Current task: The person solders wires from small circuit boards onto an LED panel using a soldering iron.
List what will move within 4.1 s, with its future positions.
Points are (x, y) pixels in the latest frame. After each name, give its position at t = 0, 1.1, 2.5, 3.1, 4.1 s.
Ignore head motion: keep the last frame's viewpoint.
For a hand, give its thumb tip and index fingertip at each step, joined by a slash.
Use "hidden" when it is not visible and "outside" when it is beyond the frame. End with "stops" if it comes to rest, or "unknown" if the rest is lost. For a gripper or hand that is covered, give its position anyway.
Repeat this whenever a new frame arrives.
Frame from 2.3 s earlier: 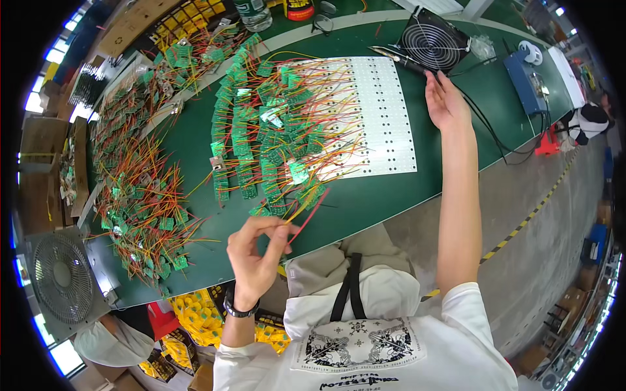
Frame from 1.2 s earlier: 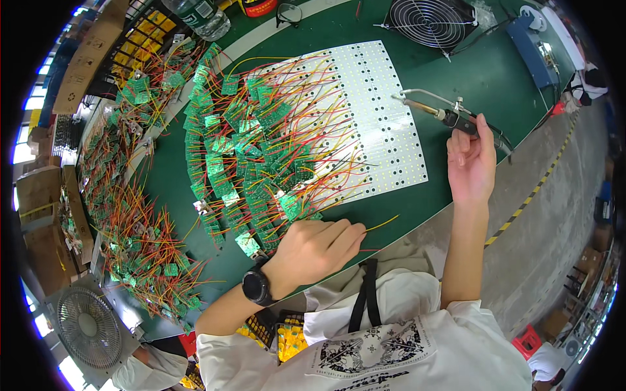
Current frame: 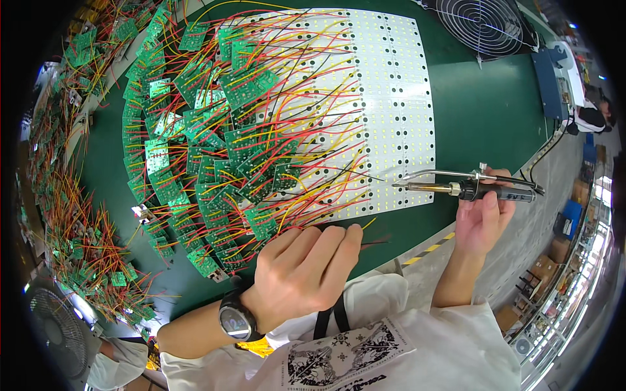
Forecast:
soldering iron with solder feed tube: (469, 190) (454, 190) (446, 197) (453, 185) (453, 162)
left hand: (338, 241)/(350, 225) (355, 254)/(358, 246) (335, 235)/(344, 217) (356, 241)/(356, 236) (347, 225)/(360, 210)
right hand: (491, 193)/(484, 173) (471, 196)/(469, 174) (461, 199)/(461, 179) (472, 186)/(467, 167) (475, 166)/(465, 154)

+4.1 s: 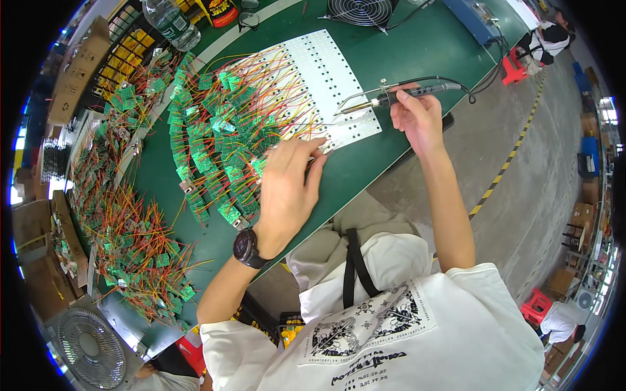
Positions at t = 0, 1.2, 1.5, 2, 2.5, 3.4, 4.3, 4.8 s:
soldering iron with solder feed tube: (385, 100) (391, 122) (390, 124) (389, 125) (390, 124) (396, 104) (394, 89) (393, 85)
left hand: (318, 158)/(319, 142) (317, 171)/(322, 156) (315, 172)/(321, 156) (317, 171)/(322, 156) (318, 170)/(321, 155) (321, 173)/(325, 155) (290, 77)/(273, 58) (277, 72)/(270, 59)
right hand: (400, 93)/(393, 91) (398, 117)/(396, 107) (398, 120)/(396, 110) (397, 120)/(395, 110) (399, 119)/(396, 109) (407, 100)/(404, 91) (395, 87)/(390, 83) (396, 85)/(390, 81)

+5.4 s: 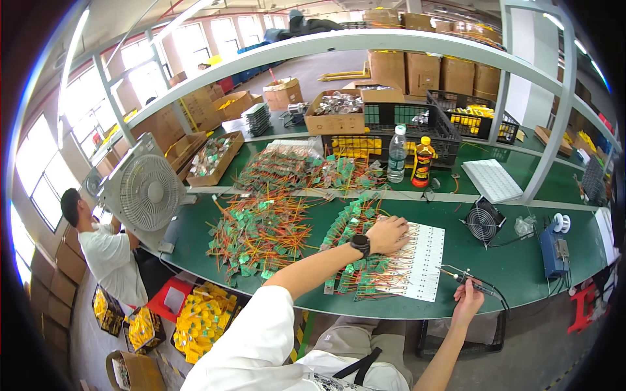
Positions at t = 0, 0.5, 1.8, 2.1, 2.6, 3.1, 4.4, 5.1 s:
soldering iron with solder feed tube: (467, 281) (464, 279) (473, 280) (473, 280) (465, 282) (470, 287) (473, 228) (462, 232)
small green circuit board with wires: hidden hidden (271, 286) (275, 289) (309, 277) hidden hidden hidden
left hand: (408, 240)/(406, 230) (408, 239)/(398, 234) (270, 279)/(267, 279) (270, 278)/(274, 279) (310, 257)/(316, 260) (411, 222)/(413, 225) (422, 225)/(423, 224) (420, 229)/(417, 229)
right hand: (470, 280)/(468, 277) (469, 279)/(468, 276) (477, 280)/(475, 276) (476, 281)/(475, 277) (472, 282)/(472, 277) (477, 286)/(475, 281) (474, 228)/(474, 227) (465, 231)/(464, 231)

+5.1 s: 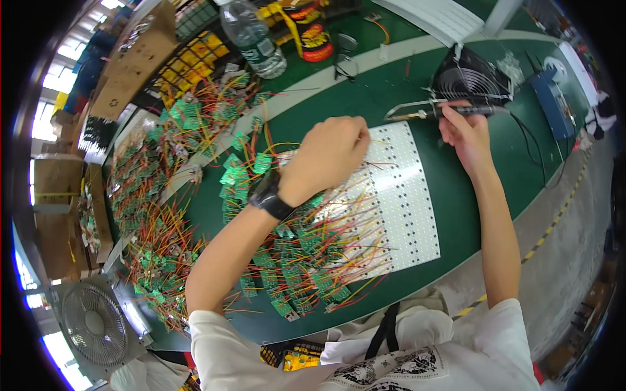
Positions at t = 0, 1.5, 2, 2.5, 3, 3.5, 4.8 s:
soldering iron with solder feed tube: (440, 111) (453, 126) (447, 126) (446, 126) (445, 125) (448, 124) (440, 127)
right hand: (447, 110)/(441, 107) (458, 123)/(453, 117) (455, 124)/(450, 117) unknown

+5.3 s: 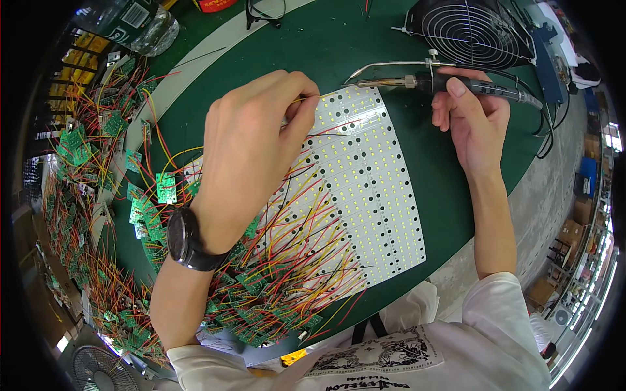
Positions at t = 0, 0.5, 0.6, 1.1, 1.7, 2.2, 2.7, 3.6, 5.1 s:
soldering iron with solder feed tube: (432, 83) (441, 76) (440, 76) (447, 75) (441, 81) (434, 92) hidden hidden (432, 90)
left hand: (311, 102)/(310, 95) (349, 136)/(333, 129) (348, 133)/(329, 135) (353, 110)/(321, 110) (330, 123)/(334, 111) (304, 115)/(304, 110) (301, 114)/(301, 110) (300, 113)/(300, 111) (308, 100)/(306, 88)
right hand: (451, 83)/(438, 70) (457, 73)/(441, 64) (455, 72)/(441, 64) (460, 74)/(446, 65) (455, 79)/(444, 70) (449, 90)/(439, 78) unknown

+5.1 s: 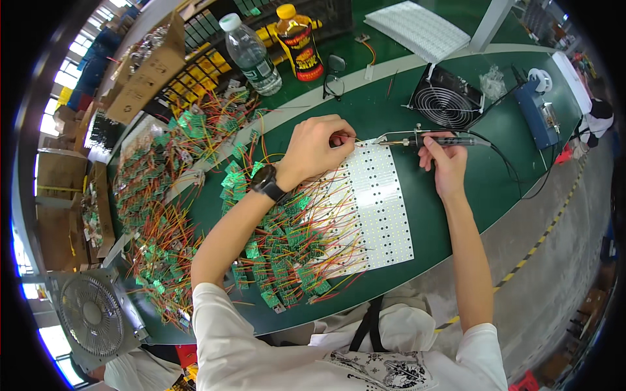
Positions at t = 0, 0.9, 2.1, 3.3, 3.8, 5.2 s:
small green circuit board with wires: (337, 140) (309, 138) (309, 138) (309, 138) (309, 138) hidden
small green circuit board with wires: hidden hidden hidden hidden (201, 284) (317, 161)
left hand: (349, 142)/(350, 136) (271, 124)/(288, 110) (244, 118)/(242, 111) (224, 285)/(213, 279) (226, 285)/(216, 279) (343, 151)/(344, 151)
right hand: (426, 139)/(424, 137) (422, 134)/(419, 135) (426, 132)/(421, 132) (433, 135)/(429, 132) (434, 135)/(429, 133) (441, 143)/(437, 139)

